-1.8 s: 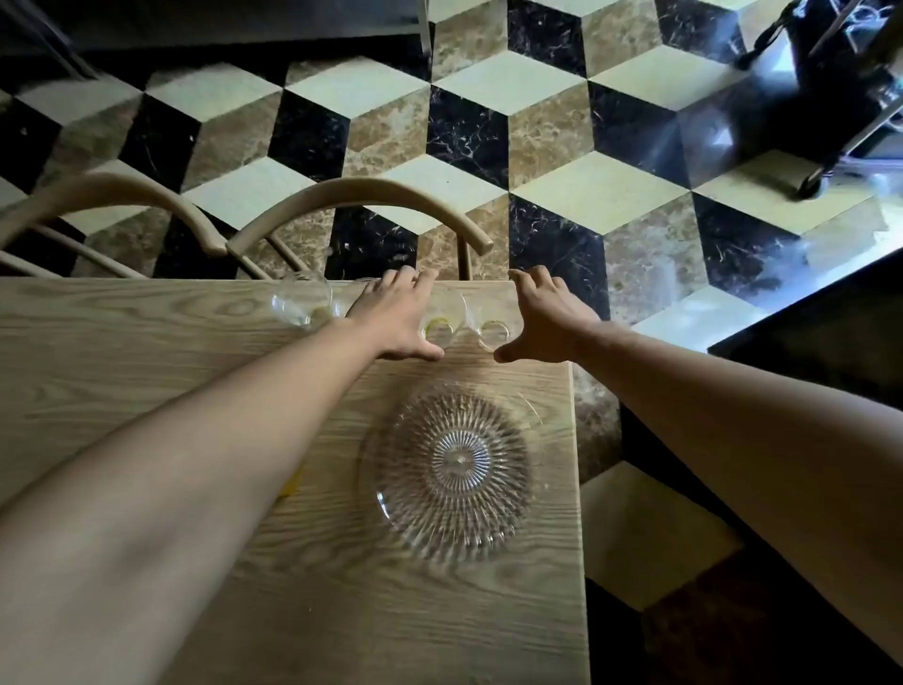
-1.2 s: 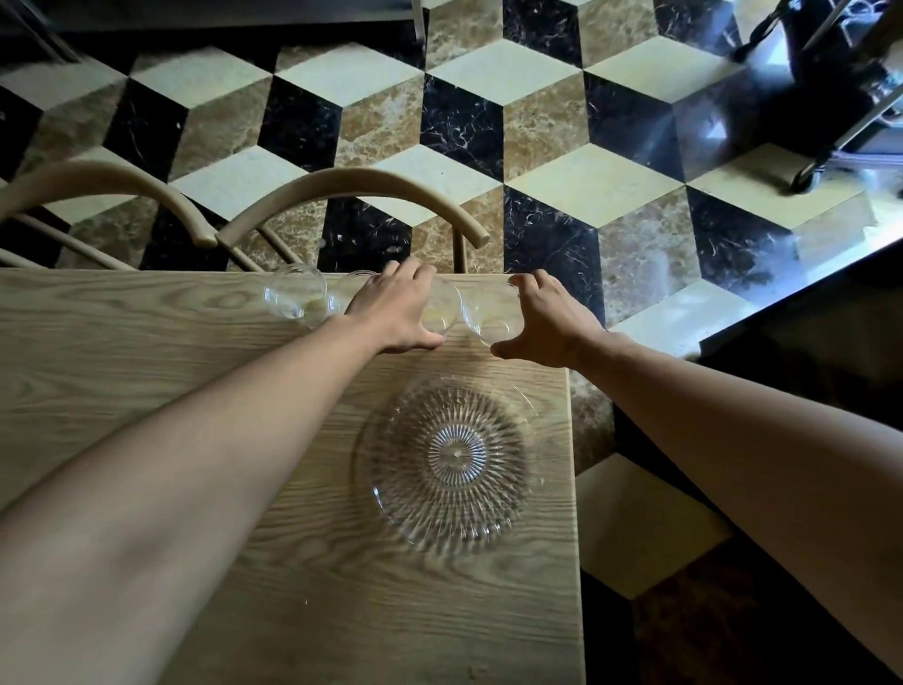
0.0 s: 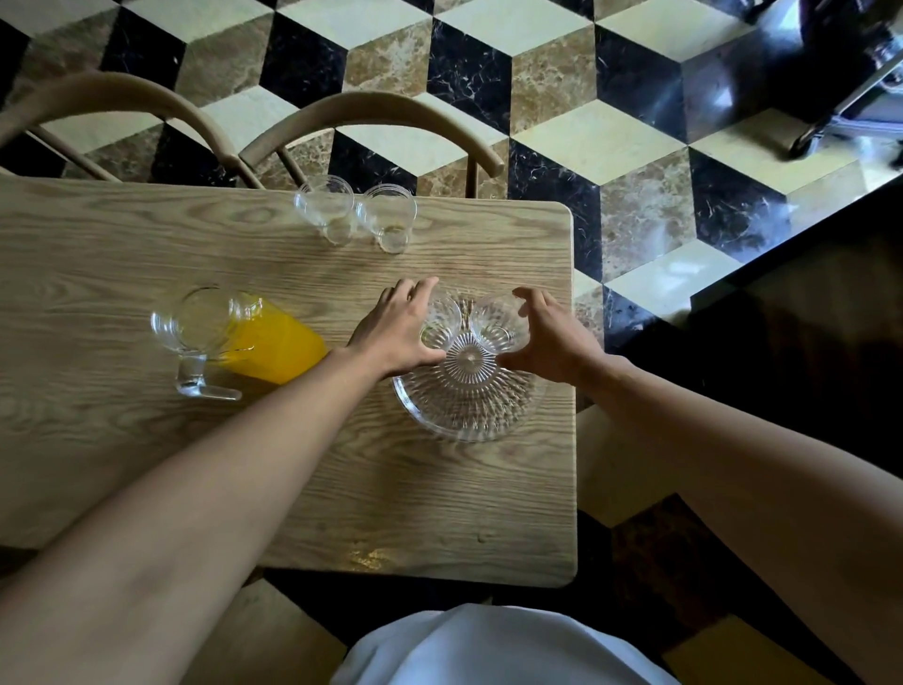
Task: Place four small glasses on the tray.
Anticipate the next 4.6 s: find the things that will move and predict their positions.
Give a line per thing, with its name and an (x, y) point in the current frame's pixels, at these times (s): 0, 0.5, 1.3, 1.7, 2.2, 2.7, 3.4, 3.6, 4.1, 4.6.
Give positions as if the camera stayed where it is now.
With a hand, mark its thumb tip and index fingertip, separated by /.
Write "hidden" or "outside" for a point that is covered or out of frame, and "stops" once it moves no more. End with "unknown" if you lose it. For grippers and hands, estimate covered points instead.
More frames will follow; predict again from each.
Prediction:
left hand: (443, 359)/(431, 277) (448, 351)/(436, 274) (449, 345)/(442, 270) (453, 345)/(445, 271) (456, 354)/(440, 263) (443, 301)/(413, 210) (315, 233)/(292, 165) (313, 227)/(295, 155) (333, 238)/(323, 171) (321, 241)/(306, 181)
right hand: (494, 361)/(518, 288) (492, 362)/(516, 287) (492, 360)/(517, 287) (495, 359)/(520, 288) (494, 370)/(522, 278) (472, 285)/(510, 222) (389, 249)/(421, 172) (375, 243)/(408, 166) (377, 244)/(403, 174) (370, 248)/(398, 191)

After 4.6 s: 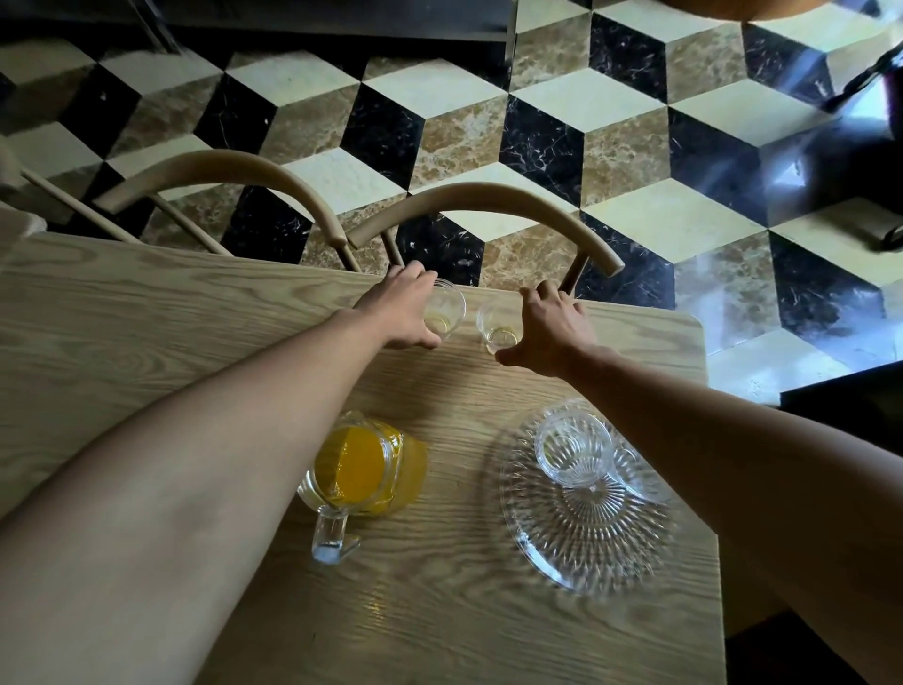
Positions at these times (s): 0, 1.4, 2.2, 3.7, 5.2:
small clear glass: (440, 309) (582, 545) (572, 542) (573, 517) (570, 523)
small clear glass: (502, 325) (691, 566) (653, 557) (643, 535) (653, 538)
left hand: (438, 345)/(426, 278) (601, 616)/(539, 480) (587, 597)/(542, 491) (585, 572)/(559, 472) (618, 639)/(535, 523)
right hand: (493, 359)/(525, 297) (679, 646)/(737, 513) (636, 618)/(688, 529) (626, 593)/(676, 506) (675, 628)/(721, 508)

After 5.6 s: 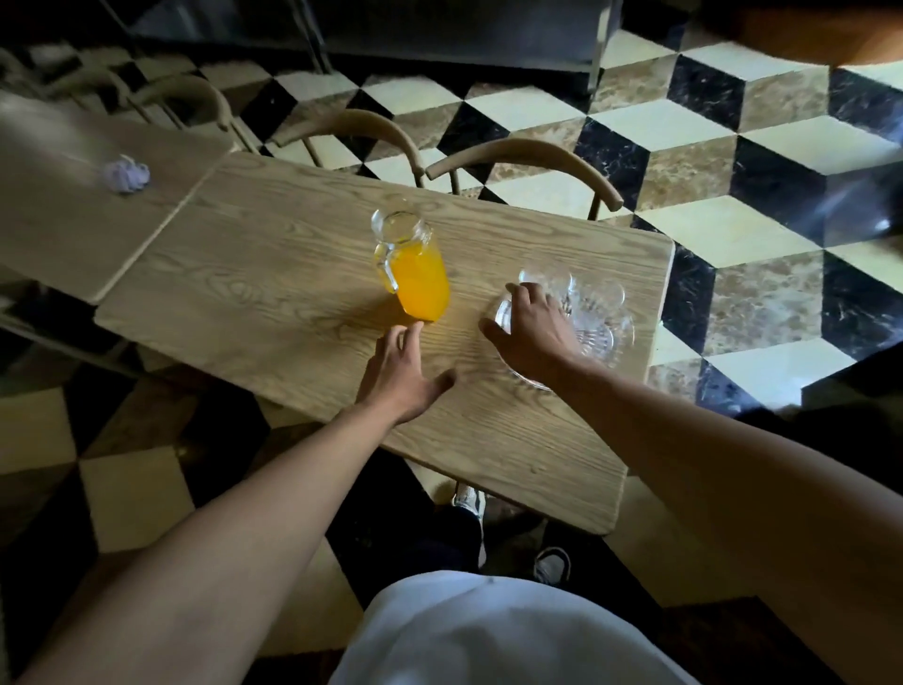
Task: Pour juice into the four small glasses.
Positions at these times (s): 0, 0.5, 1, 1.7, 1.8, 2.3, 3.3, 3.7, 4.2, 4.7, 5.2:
glass pitcher of orange juice: (413, 267) (413, 267) (413, 267) (418, 253) (419, 252) (416, 253) (425, 294) (463, 361) (556, 405) (589, 397) (589, 400)
left hand: (460, 370)/(416, 321) (390, 352)/(361, 307) (395, 311)/(381, 269) (413, 305)/(419, 268) (416, 303)/(421, 270) (418, 294)/(424, 271) (432, 368)/(430, 322) (471, 436)/(467, 382) (550, 482)/(539, 419) (579, 464)/(575, 421) (584, 472)/(580, 431)
right hand: (482, 321)/(509, 288) (404, 301)/(418, 284) (391, 278)/(397, 281) (391, 268)/(389, 272) (391, 267)/(389, 273) (401, 263)/(394, 276) (416, 277)/(409, 301) (472, 344)/(458, 360) (576, 403)/(558, 420) (609, 364)/(592, 378) (607, 358)/(590, 378)

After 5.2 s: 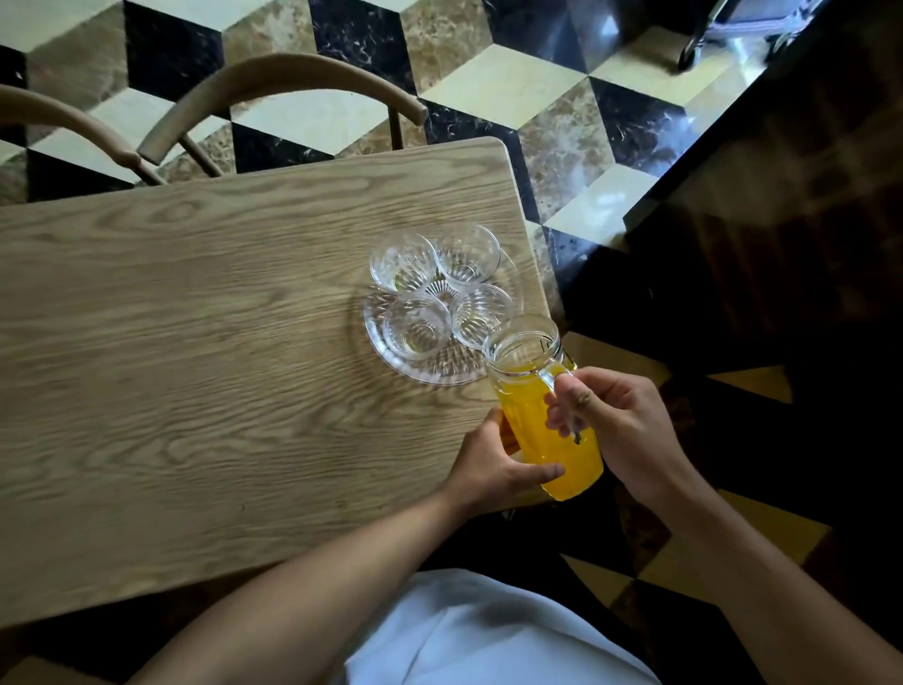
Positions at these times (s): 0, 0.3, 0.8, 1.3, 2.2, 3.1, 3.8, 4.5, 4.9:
glass pitcher of orange juice: (543, 410) (545, 408) (550, 406) (547, 407) (555, 404) (559, 400) (562, 404) stops
left hand: (562, 471)/(527, 415) (563, 465)/(532, 415) (569, 460)/(541, 415) (562, 461)/(536, 420) (569, 449)/(547, 419) (573, 443)/(558, 421) (579, 445)/(561, 432) stops
right hand: (559, 378)/(549, 407) (550, 363)/(540, 393) (542, 350)/(537, 382) (532, 341)/(528, 375) (526, 321)/(529, 359) (514, 304)/(523, 345) stops

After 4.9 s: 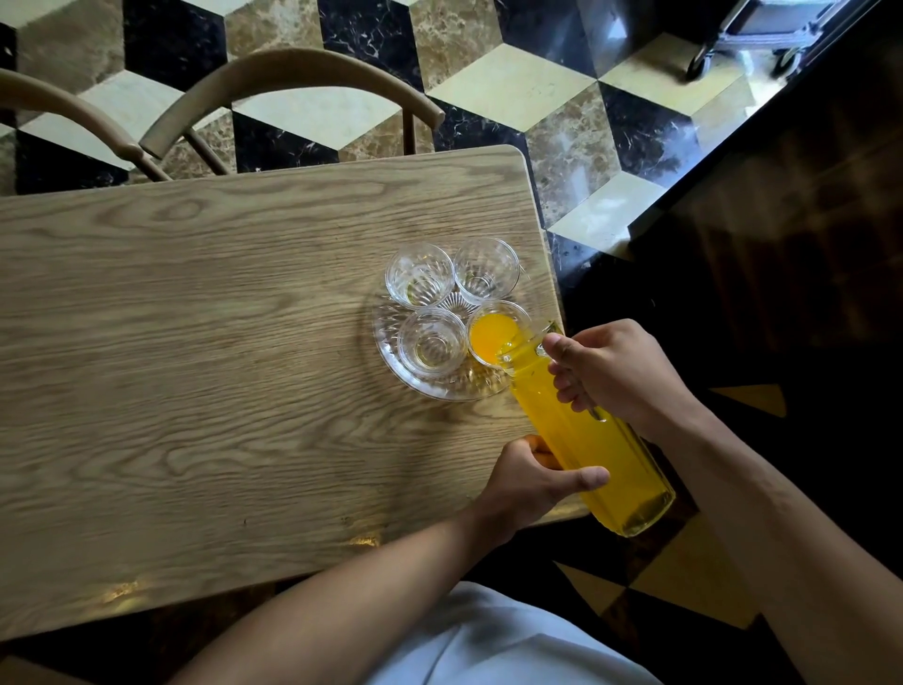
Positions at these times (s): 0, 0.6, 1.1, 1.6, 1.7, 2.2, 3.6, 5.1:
glass pitcher of orange juice: (586, 432) (556, 425) (528, 428) (532, 428) (530, 427) (527, 427) (530, 425) (518, 417)
left hand: (599, 477)/(578, 454) (586, 478)/(547, 440) (563, 477)/(528, 446) (564, 474)/(535, 451) (565, 475)/(535, 451) (562, 474)/(537, 456) (566, 468)/(540, 455) (556, 462)/(524, 437)
right hand: (543, 331)/(551, 375) (538, 351)/(542, 389) (489, 350)/(502, 389) (476, 343)/(494, 383) (472, 341)/(490, 381) (463, 337)/(480, 376) (455, 330)/(477, 371) (463, 332)/(481, 372)

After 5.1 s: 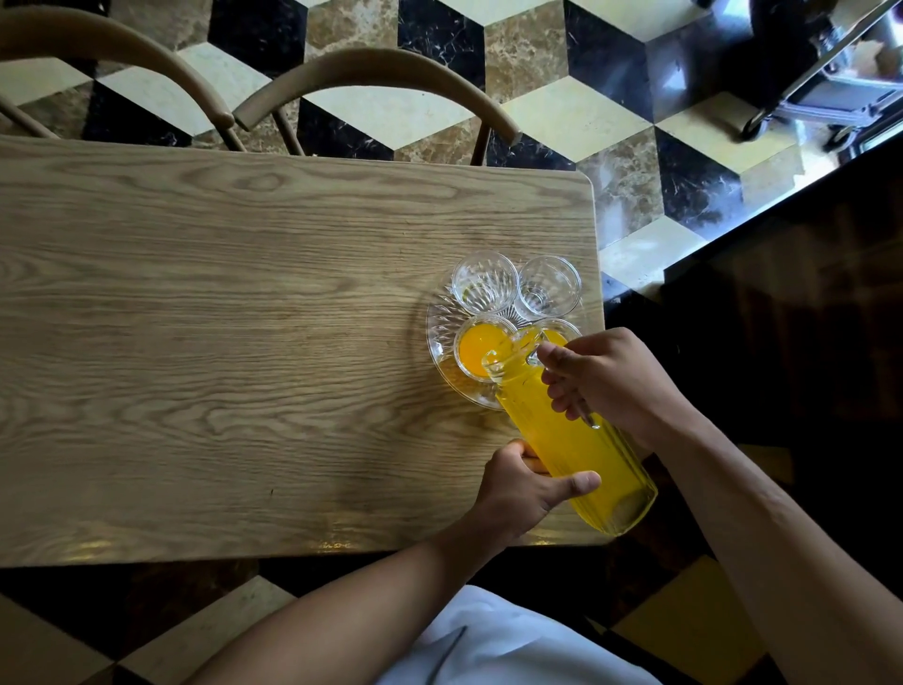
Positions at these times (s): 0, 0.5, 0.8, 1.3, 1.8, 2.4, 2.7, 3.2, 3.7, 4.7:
glass pitcher of orange juice: (570, 434) (600, 438) (648, 423) (679, 370) (675, 347) (674, 338) (677, 338) (670, 338) (676, 334) (674, 330)
left hand: (603, 484)/(561, 455) (626, 492)/(578, 454) (665, 473)/(612, 439) (691, 406)/(633, 393) (701, 377)/(637, 384) (711, 362)/(645, 378) (713, 359)/(651, 381) (709, 361)/(641, 379) (710, 354)/(655, 373) (692, 353)/(647, 371)
right hand: (535, 343)/(546, 384) (599, 354)/(600, 396) (643, 338)/(644, 379) (649, 286)/(666, 328) (629, 266)/(645, 303) (613, 257)/(633, 291) (607, 254)/(628, 289) (598, 253)/(621, 288) (596, 250)/(618, 284) (591, 247)/(615, 280)

